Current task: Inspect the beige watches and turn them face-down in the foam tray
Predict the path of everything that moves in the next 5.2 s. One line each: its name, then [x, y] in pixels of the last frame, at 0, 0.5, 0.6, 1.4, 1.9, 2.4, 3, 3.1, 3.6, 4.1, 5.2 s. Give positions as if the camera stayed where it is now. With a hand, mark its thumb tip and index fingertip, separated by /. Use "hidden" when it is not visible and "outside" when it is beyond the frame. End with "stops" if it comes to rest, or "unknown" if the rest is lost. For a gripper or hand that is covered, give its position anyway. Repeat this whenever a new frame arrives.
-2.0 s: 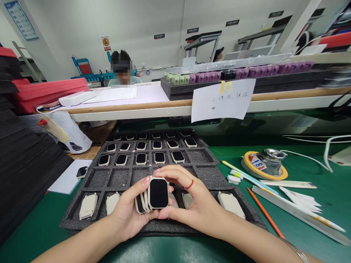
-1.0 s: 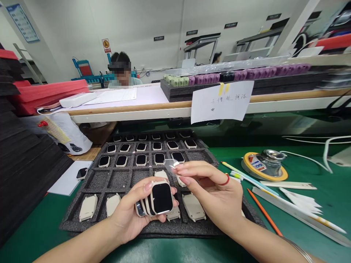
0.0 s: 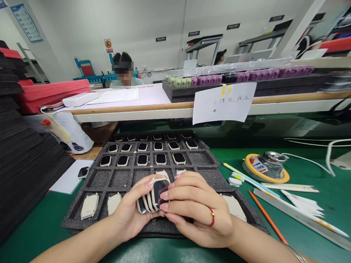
beige smartwatch: [161, 193] [165, 197] [164, 197] [202, 145] [200, 158] stops
beige smartwatch: [150, 198] [150, 199] [149, 201] [148, 193] [159, 195] [162, 198] [159, 201] [159, 201] [159, 195] [163, 201] [171, 176]
beige smartwatch: [145, 202] [144, 203] [144, 204] [141, 200] [148, 200] [150, 203] [146, 204] [146, 204] [148, 200] [150, 202] [156, 199]
beige smartwatch: [140, 205] [141, 206] [140, 206] [137, 204] [142, 205] [143, 207] [141, 207] [141, 207] [142, 204] [144, 206] [147, 201]
left hand: [154, 179]/[161, 179] [155, 178]/[161, 180] [155, 177]/[163, 179] [152, 177]/[160, 181] [153, 174]/[165, 189] [155, 174]/[168, 189] [153, 175]/[167, 189] [153, 176]/[168, 190] [152, 174]/[164, 186] [158, 179]/[165, 193] [171, 197]/[169, 195]
right hand: [171, 209]/[164, 209] [161, 214]/[161, 181] [160, 211]/[160, 179] [199, 151]/[198, 142] [170, 209]/[170, 191] [178, 180]/[178, 186] [158, 218]/[155, 183] [159, 218]/[156, 181] [174, 208]/[161, 205] [158, 221]/[156, 185] [166, 184]/[164, 165]

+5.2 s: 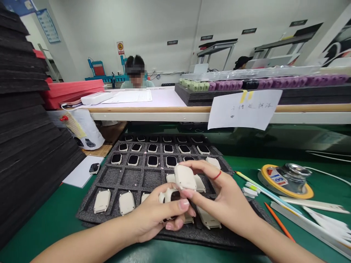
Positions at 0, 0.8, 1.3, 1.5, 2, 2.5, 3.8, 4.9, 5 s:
beige smartwatch: [185, 178] [154, 178] stops
beige smartwatch: [173, 200] [179, 208] [173, 198] [175, 203] [173, 203] [172, 203] [175, 202] [176, 208] [176, 208]
beige smartwatch: [163, 201] [163, 215] [160, 205] [161, 207] stops
left hand: [190, 199]/[184, 197] [174, 182]/[189, 205] [169, 172]/[175, 197] [171, 175]/[180, 196] [171, 174]/[189, 197] [173, 175]/[188, 197] [174, 175]/[182, 196] [177, 177]/[183, 197] [177, 177]/[185, 198]
right hand: [183, 185]/[181, 167] [168, 181]/[168, 175] [174, 207]/[177, 206] [183, 202]/[184, 207] [196, 177]/[197, 178] [194, 188]/[192, 187] [183, 215]/[176, 206] [175, 227]/[175, 190] [175, 226]/[175, 189]

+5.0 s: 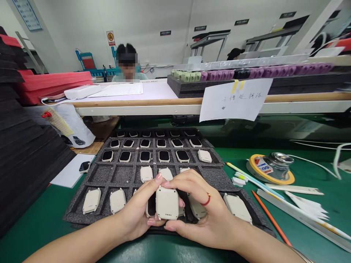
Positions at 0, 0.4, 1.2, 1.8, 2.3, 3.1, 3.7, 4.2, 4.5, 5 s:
beige smartwatch: [167, 203] [166, 200] [167, 158] [120, 175] stops
beige smartwatch: [151, 205] [151, 204] [168, 209] [163, 224] [164, 195] [168, 199] [168, 198] [169, 197] [168, 195] [168, 199]
left hand: [167, 173]/[175, 194] [165, 173]/[172, 189] [198, 244]/[187, 211] [161, 209]/[174, 218] [156, 167]/[172, 190] [165, 174]/[186, 186] [164, 173]/[184, 191] [164, 173]/[180, 187] [166, 173]/[177, 189] [162, 170]/[173, 188]
right hand: [165, 223]/[164, 186] [166, 216]/[163, 184] [160, 164]/[159, 153] [130, 163]/[129, 160] [161, 217]/[163, 200] [196, 158]/[199, 170] [186, 175]/[187, 175] [187, 219]/[169, 216] [170, 215]/[167, 197] [167, 217]/[166, 181]

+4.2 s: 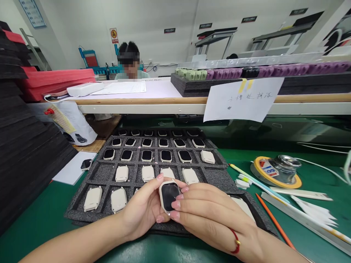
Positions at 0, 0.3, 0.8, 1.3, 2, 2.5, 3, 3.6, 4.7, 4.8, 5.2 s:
beige smartwatch: [171, 197] [170, 196] [169, 200] [167, 192] [108, 164] [100, 172] stops
bunch of four beige smartwatches: hidden hidden hidden hidden hidden hidden hidden hidden [162, 182] [162, 186] [166, 193]
left hand: [166, 173]/[182, 188] [168, 174]/[180, 190] [165, 170]/[176, 189] [163, 170]/[177, 185] [108, 156]/[110, 160] [96, 152]/[99, 154] [110, 153]/[109, 150] [127, 153]/[129, 151] [159, 162]/[167, 171] [164, 167]/[172, 174] [162, 170]/[171, 171]
right hand: [190, 221]/[171, 218] [172, 216]/[169, 198] [169, 218]/[169, 182] [168, 206]/[165, 176] [173, 197]/[162, 176] [167, 192]/[159, 176] [142, 159]/[141, 152] [159, 156]/[158, 150] [169, 187]/[169, 162] [165, 192]/[161, 165] [162, 203]/[157, 167]

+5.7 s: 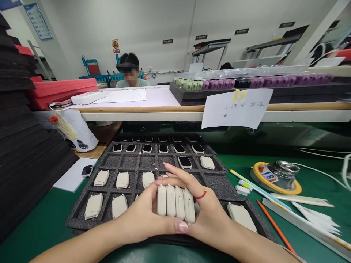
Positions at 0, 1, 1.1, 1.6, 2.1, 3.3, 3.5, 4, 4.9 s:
bunch of four beige smartwatches: [175, 202] [176, 205] [176, 204] [171, 200] [174, 204] [178, 201] [177, 202] [177, 204] [172, 209]
left hand: [188, 221]/[179, 189] [194, 239]/[179, 191] [194, 238]/[178, 192] [192, 221]/[176, 188] [194, 232]/[174, 187] [188, 237]/[172, 169] [191, 225]/[178, 180] [174, 208]/[180, 187] [186, 218]/[178, 189]
right hand: [163, 219]/[166, 165] [163, 225]/[168, 164] [163, 224]/[168, 164] [163, 213]/[166, 163] [163, 220]/[169, 162] [163, 220]/[168, 157] [164, 220]/[174, 157] [166, 215]/[172, 159] [163, 220]/[167, 169]

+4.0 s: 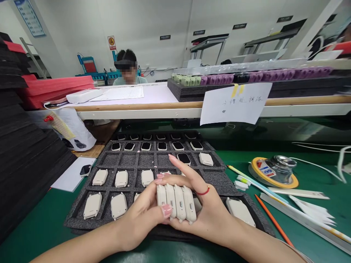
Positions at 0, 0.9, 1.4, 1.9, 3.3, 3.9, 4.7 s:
bunch of four beige smartwatches: [175, 202] [171, 207] [170, 210] [176, 212] [172, 210] stops
left hand: [173, 206]/[179, 185] [186, 216]/[177, 187] [174, 207]/[177, 184] [178, 219]/[183, 184] [158, 201]/[167, 170] [159, 199]/[169, 171] [154, 198]/[168, 175]
right hand: [165, 214]/[171, 157] [162, 219]/[166, 167] [164, 213]/[164, 174] [167, 221]/[169, 172] [173, 203]/[163, 185] [171, 203]/[164, 184] [171, 205]/[163, 185]

